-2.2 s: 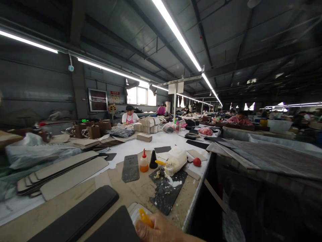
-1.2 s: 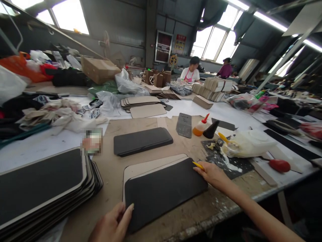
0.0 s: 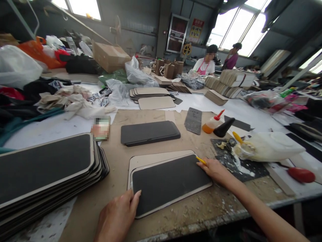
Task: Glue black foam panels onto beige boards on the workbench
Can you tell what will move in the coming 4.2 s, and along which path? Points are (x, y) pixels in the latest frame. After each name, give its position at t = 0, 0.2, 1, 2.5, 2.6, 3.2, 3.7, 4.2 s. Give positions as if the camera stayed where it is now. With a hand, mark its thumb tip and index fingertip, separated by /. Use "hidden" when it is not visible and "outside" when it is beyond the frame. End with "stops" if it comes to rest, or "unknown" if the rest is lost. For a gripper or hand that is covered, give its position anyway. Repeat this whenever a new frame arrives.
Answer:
yellow-handled glue brush: (202, 161) (207, 160) (212, 165) (202, 171) stops
black foam panel: (171, 182) (171, 183) (173, 184) (160, 185) (161, 185) (159, 185) (158, 188) (161, 184)
beige board: (171, 184) (171, 184) (174, 185) (161, 186) (162, 186) (161, 186) (158, 190) (162, 185)
left hand: (136, 192)/(133, 207) (133, 195)/(130, 209) (132, 195)/(126, 206) (120, 186)/(109, 201) (121, 187)/(109, 201) (121, 189)/(110, 202) (125, 188)/(110, 203) (121, 187)/(111, 200)
right hand: (198, 163)/(201, 167) (202, 162)/(204, 165) (204, 168)/(209, 174) (193, 177)/(201, 181) stops

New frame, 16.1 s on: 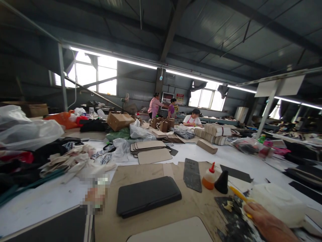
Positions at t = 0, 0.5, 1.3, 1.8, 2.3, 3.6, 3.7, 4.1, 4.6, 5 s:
yellow-handled glue brush: (249, 213) (266, 206) (163, 239) (192, 233) (208, 230) outside outside outside outside outside
right hand: (252, 215)/(242, 216) (255, 204)/(252, 205) (166, 228)/(167, 232) (191, 227)/(194, 228) (207, 226)/(207, 228) outside outside outside outside outside

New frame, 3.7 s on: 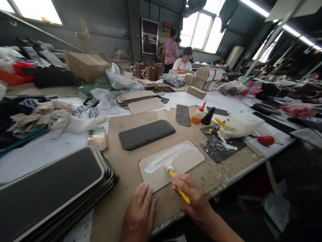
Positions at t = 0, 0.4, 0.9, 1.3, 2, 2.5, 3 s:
yellow-handled glue brush: (178, 182) (167, 186) (207, 168) (207, 166) (200, 145) (198, 157) (156, 168)
left hand: (152, 201)/(152, 189) (146, 205)/(147, 192) (145, 205)/(148, 193) (145, 206)/(148, 194) (145, 206)/(148, 195) (143, 206)/(148, 192) (142, 204)/(147, 191)
right hand: (177, 188)/(170, 184) (168, 186)/(165, 185) (206, 165)/(205, 165) (207, 164)/(206, 164) (203, 143)/(201, 144) (199, 157)/(197, 155) (158, 168)/(153, 167)

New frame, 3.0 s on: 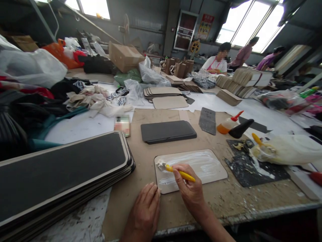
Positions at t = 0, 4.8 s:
yellow-handled glue brush: (176, 171) (204, 165)
black foam panel: (168, 130) (181, 151)
right hand: (177, 171)/(173, 170) (201, 158)/(197, 165)

